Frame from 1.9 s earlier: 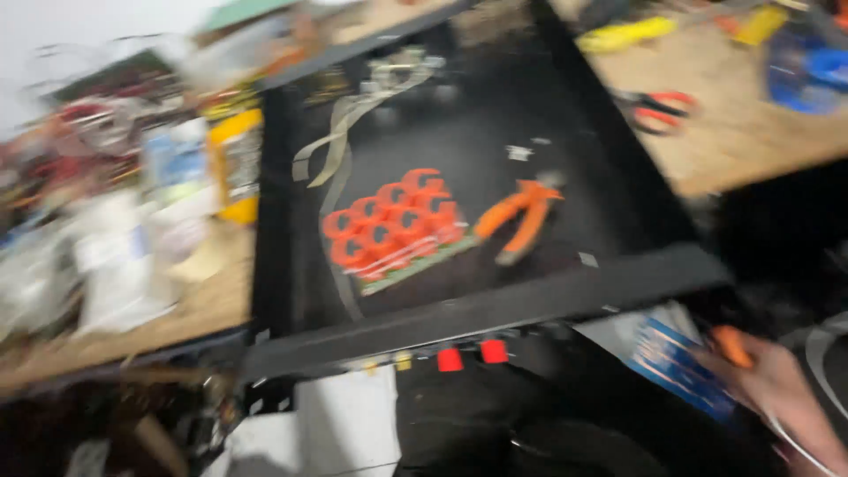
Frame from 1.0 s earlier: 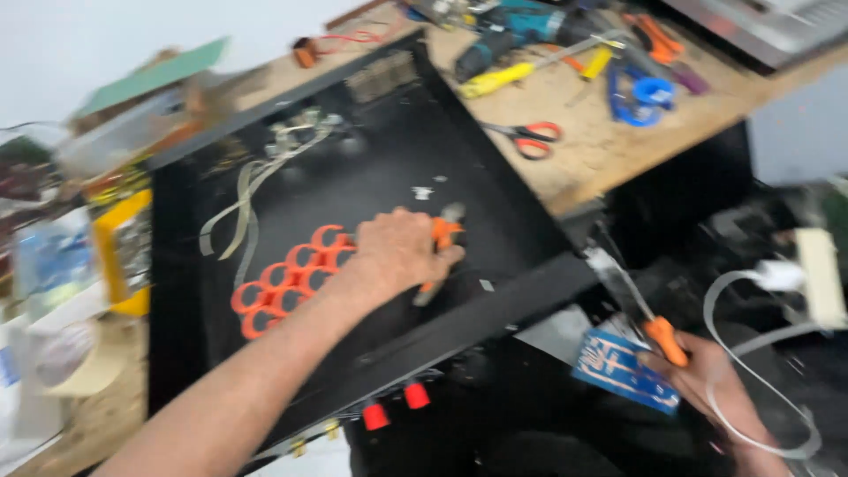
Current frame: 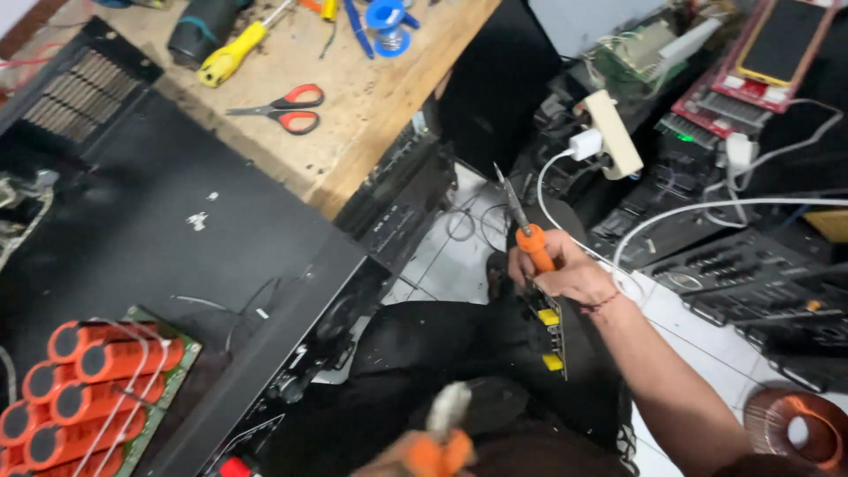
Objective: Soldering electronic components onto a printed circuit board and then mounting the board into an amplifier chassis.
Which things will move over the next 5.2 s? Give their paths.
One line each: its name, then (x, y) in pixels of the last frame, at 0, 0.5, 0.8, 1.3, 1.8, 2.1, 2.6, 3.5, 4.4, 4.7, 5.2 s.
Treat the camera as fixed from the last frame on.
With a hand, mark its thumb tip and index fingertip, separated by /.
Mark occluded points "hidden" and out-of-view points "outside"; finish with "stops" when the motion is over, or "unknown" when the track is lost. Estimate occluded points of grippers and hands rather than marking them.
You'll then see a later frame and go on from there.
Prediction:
orange-handled cutting pliers: (437, 448) (488, 398) (484, 391) (469, 381) (465, 378) (467, 380) (467, 387) (474, 394) stops
orange-handled soldering iron: (529, 238) (513, 247) (505, 256) (494, 265) (492, 266) (492, 275) (494, 280) (501, 279) (497, 285) stops
blue and black circuit board: (554, 331) (548, 335) (529, 337) (520, 338) (516, 335) (517, 337) (516, 345) (525, 348) stops
left hand: (451, 432)/(469, 423) (460, 447)/(498, 410) (459, 437)/(491, 400) (439, 430)/(475, 394) (430, 417)/(470, 391) (444, 413)/(460, 411) (446, 413)/(454, 414) (453, 423)/(468, 401) (453, 418)/(467, 413) (461, 419)/(459, 418) (462, 417)/(465, 407)
right hand: (537, 289)/(536, 275) (528, 299)/(524, 285) (518, 304)/(519, 292) (510, 311)/(518, 303) (506, 314)/(516, 300) (506, 319)/(519, 307) (506, 325)/(520, 311) (516, 325)/(523, 309) (514, 331)/(519, 314) stops

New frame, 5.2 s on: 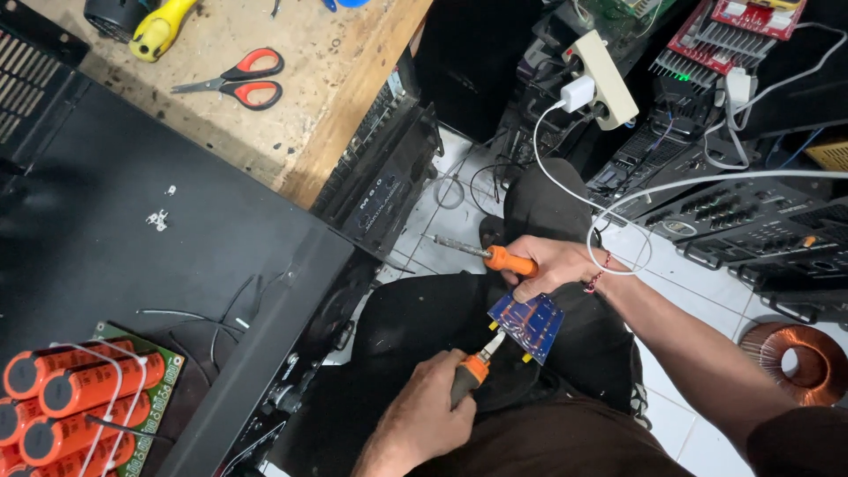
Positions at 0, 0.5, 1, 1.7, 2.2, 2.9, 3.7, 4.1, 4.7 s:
orange-handled cutting pliers: (473, 368) (483, 362) (484, 363) (472, 345) (468, 347) (459, 357) stops
orange-handled soldering iron: (494, 257) (508, 250) (508, 251) (525, 236) (581, 322) (582, 359) (584, 355) (585, 351) (585, 342)
blue and black circuit board: (526, 322) (538, 320) (538, 321) (536, 300) (536, 302) stops
left hand: (470, 397)/(471, 386) (489, 382)/(479, 386) (493, 384)/(476, 384) (479, 359)/(468, 356) (465, 367)/(463, 348) (460, 379)/(452, 352) (460, 381)/(455, 362) (461, 383)/(455, 356) (455, 377)/(455, 359)
right hand: (515, 301)/(519, 284) (528, 294)/(529, 276) (527, 295)/(529, 277) (525, 268)/(533, 256) (597, 343)/(589, 301) (598, 385)/(594, 334) (606, 378)/(596, 335) (603, 373)/(596, 332) (602, 359)/(593, 329)

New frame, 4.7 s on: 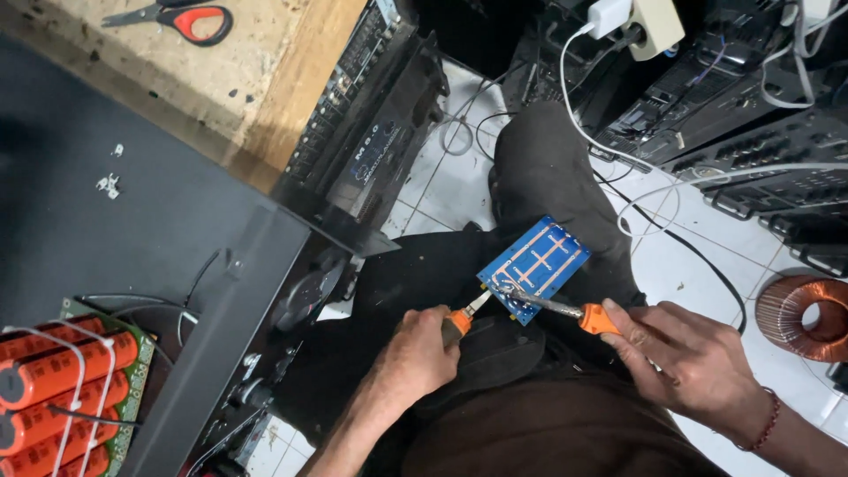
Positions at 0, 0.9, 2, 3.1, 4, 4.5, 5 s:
orange-handled cutting pliers: (457, 322) (449, 313) (443, 312) (472, 310) (52, 332) (42, 252) (301, 403)
orange-handled soldering iron: (592, 318) (579, 314) (575, 315) (595, 292) (532, 201) (537, 186) (548, 174)
blue and black circuit board: (534, 269) (527, 265) (526, 268) (537, 252) (497, 212) (501, 242) (506, 236)
left hand: (451, 346)/(452, 326) (429, 345)/(437, 323) (405, 339)/(415, 326) (481, 337)/(476, 341) (30, 404)/(30, 408) outside/(1, 286) (329, 331)/(336, 315)
right hand: (610, 336)/(603, 304) (594, 331)/(591, 301) (593, 329)/(586, 300) (612, 315)/(613, 279) (525, 225)/(569, 235) (511, 240)/(573, 238) (523, 234)/(555, 236)

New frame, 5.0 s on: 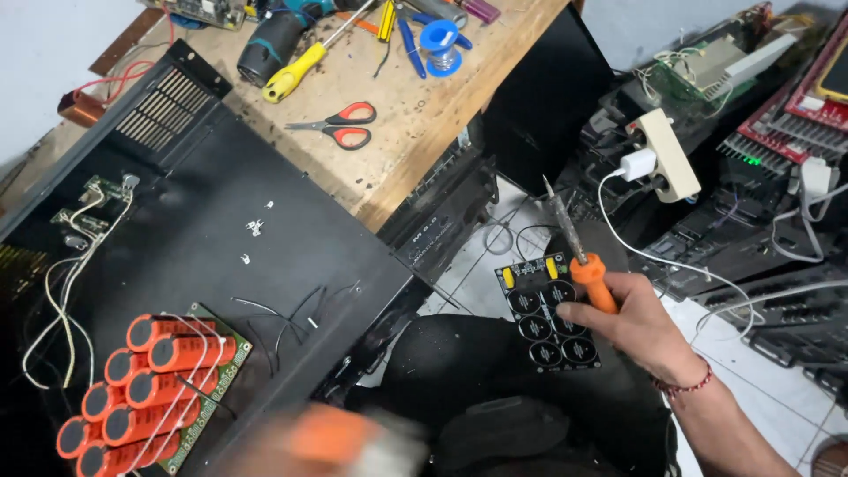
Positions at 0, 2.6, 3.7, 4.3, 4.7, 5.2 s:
orange-handled cutting pliers: (338, 440) hidden outside stops
orange-handled soldering iron: (587, 269) (358, 33) (206, 168) (230, 219) (231, 221) (234, 226)
blue and black circuit board: (549, 314) (314, 72) (211, 237) (192, 271) (212, 284) (206, 291)
left hand: (380, 374)/(386, 362) outside (59, 300)/(34, 259) (111, 312)/(67, 287) (149, 323)/(109, 294) (125, 341)/(105, 292)
right hand: (562, 315)/(590, 320) (337, 70)/(350, 50) (218, 224)/(254, 186) (241, 262)/(277, 226) (252, 275)/(275, 243) (255, 282)/(274, 230)

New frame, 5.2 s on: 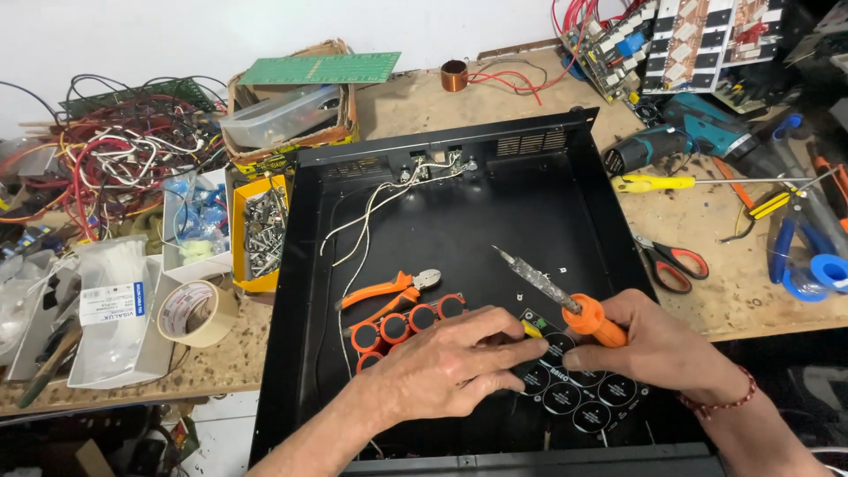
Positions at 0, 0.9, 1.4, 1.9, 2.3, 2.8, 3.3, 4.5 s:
orange-handled soldering iron: (582, 314) (586, 317) (596, 317) (592, 333) (587, 334) (591, 278) (569, 290) (567, 294)
blue and black circuit board: (570, 374) (570, 375) (527, 320) (552, 300) (558, 303) (422, 275) (416, 306) (436, 323)
left hand: (526, 382)/(542, 343) (511, 358)/(528, 341) (469, 303)/(485, 285) (516, 338)/(520, 308) (526, 340)/(517, 295) (415, 340)/(415, 309) (409, 361)/(410, 331) (417, 396)/(405, 358)
right hand: (560, 362)/(621, 352) (565, 362)/(634, 347) (569, 328)/(587, 337) (579, 325)/(570, 315) (582, 332)/(571, 322) (580, 293)/(574, 264) (562, 300)/(552, 274) (562, 308)/(554, 281)

